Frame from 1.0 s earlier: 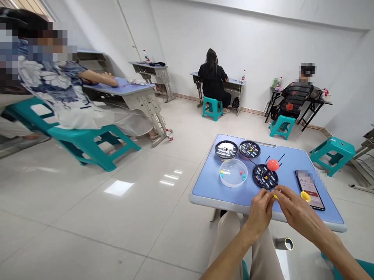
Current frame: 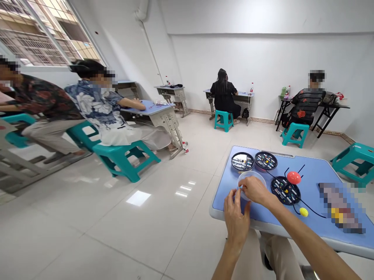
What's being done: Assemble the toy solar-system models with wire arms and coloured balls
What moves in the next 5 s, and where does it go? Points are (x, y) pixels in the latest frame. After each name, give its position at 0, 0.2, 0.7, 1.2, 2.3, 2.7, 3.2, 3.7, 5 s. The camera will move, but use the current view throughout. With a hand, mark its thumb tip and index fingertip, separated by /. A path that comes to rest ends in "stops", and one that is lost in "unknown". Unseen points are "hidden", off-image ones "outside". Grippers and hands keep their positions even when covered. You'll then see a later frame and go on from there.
small teal ball: (246, 188) (248, 188) (253, 188) (260, 198) (325, 160) (320, 160) (307, 163) (303, 163) (302, 164)
left hand: (246, 200)/(241, 188) (244, 200)/(242, 189) (246, 201)/(241, 190) (245, 201)/(241, 192) (297, 155)/(299, 155) (298, 166)/(304, 164) (301, 167)/(303, 168) stops
right hand: (245, 188)/(239, 189) (243, 190)/(239, 191) (254, 187)/(249, 185) (264, 197)/(257, 197) (329, 158)/(323, 159) (322, 157)/(318, 160) (309, 159)/(305, 161) (304, 161)/(300, 162) (303, 161)/(297, 163)

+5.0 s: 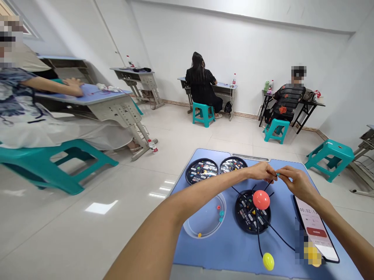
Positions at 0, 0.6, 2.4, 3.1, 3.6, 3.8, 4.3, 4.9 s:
small teal ball: (278, 176) hidden (280, 183) stops
small teal ball: (221, 213) (221, 213) hidden (221, 189) (237, 178) (236, 177) (232, 175) hidden
left hand: (275, 180)/(278, 182) (276, 180)/(275, 183) (180, 235)/(192, 229) (201, 205)/(208, 198) (230, 192)/(229, 178) unknown

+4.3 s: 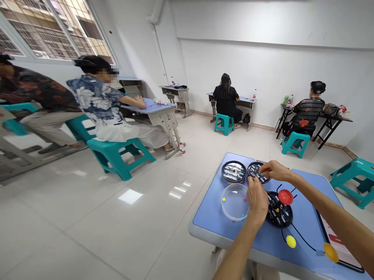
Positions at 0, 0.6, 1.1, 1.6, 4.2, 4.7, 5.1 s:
small red ball: (245, 199) (245, 199) (245, 199) (245, 199) hidden (281, 189) (299, 182)
left hand: (256, 184)/(260, 180) (256, 178)/(260, 181) (255, 179)/(260, 181) (257, 180)/(260, 182) (217, 212)/(223, 210) (247, 219)/(253, 218) (268, 193)/(271, 193)

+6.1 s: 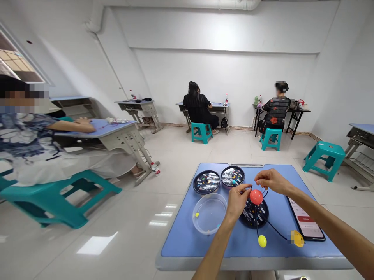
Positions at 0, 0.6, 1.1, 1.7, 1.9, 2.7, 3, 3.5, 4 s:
left hand: (251, 189)/(253, 185) (253, 186)/(257, 186) (252, 187)/(258, 188) (251, 186)/(259, 184) (253, 185)/(259, 184) (250, 189)/(255, 182) (203, 208)/(210, 201) (209, 233)/(191, 212) (207, 232)/(194, 213)
right hand: (257, 183)/(255, 184) (254, 185)/(252, 188) (253, 183)/(251, 191) (255, 182)/(252, 192) (255, 182)/(253, 190) (262, 177)/(255, 174) (230, 207)/(231, 217) (201, 217)/(201, 215) (202, 213)/(198, 216)

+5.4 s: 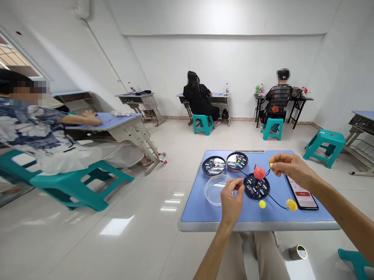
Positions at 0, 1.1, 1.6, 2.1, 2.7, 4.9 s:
small yellow ball: (272, 166) hidden (251, 181) (253, 180) (252, 182) hidden
left hand: (243, 184)/(246, 180) (253, 183)/(258, 183) (253, 183)/(259, 182) (253, 183)/(259, 182) (254, 183)/(258, 184) (248, 186)/(253, 184)

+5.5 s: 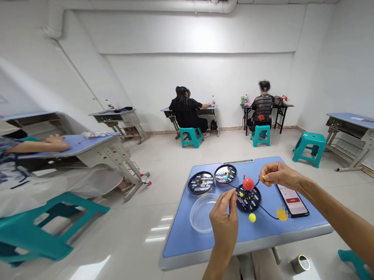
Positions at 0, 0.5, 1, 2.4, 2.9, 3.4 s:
left hand: (234, 196)/(238, 191) (260, 189)/(263, 182) (257, 173)/(261, 173) unknown
right hand: (264, 179)/(264, 179) (270, 178)/(272, 178) (265, 177)/(263, 178) (259, 178)/(259, 181) stops

